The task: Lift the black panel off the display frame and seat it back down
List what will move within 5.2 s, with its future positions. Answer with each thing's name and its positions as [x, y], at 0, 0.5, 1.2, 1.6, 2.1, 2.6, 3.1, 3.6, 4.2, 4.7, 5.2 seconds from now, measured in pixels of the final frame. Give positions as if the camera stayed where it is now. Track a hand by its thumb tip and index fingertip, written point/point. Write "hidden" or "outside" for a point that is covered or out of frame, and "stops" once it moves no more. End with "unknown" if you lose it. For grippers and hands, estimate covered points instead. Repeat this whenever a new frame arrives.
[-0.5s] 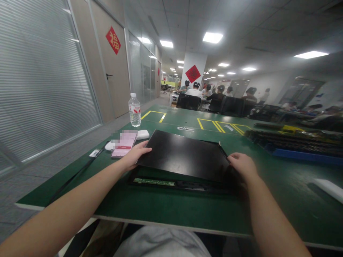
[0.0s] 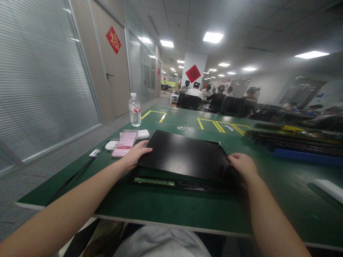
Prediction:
left hand: [154, 150]/[154, 143] [154, 150]/[152, 144] [154, 150]/[153, 143] [154, 149]/[153, 141] [153, 153]/[153, 150] [153, 156]/[153, 154] [152, 158]/[150, 153] [152, 158]/[150, 153] [154, 164]/[156, 151] [148, 178]/[160, 164] [149, 177]/[162, 161]

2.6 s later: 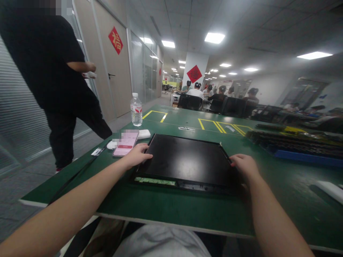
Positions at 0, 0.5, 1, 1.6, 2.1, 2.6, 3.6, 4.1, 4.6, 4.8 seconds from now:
left hand: [154, 156]/[154, 153] [153, 158]/[151, 152] [153, 158]/[151, 152] [155, 164]/[157, 151] [149, 177]/[161, 163] [150, 176]/[163, 160] [145, 156]/[157, 150] [143, 155]/[154, 153] [144, 155]/[153, 147] [144, 154]/[153, 146]

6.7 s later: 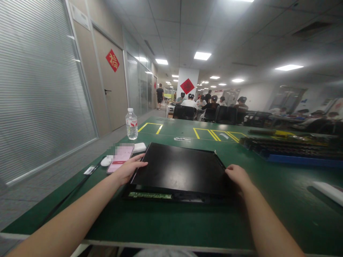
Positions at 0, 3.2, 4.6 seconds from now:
thin black panel: [181, 168] [241, 155] [244, 159]
left hand: [149, 165]/[148, 154] [153, 174]/[157, 164] [153, 177]/[157, 167]
right hand: [227, 171]/[225, 172] [258, 162]/[266, 163] [248, 168]/[253, 167]

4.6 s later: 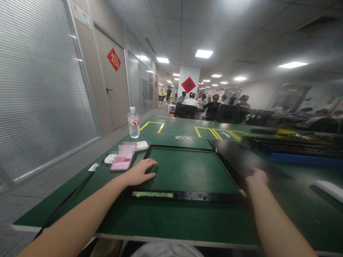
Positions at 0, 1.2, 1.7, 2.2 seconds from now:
thin black panel: [245, 158] hidden [223, 145] [195, 154]
left hand: [155, 174]/[159, 165] [156, 172]/[158, 164] [153, 156]/[155, 152] [147, 151]/[154, 151]

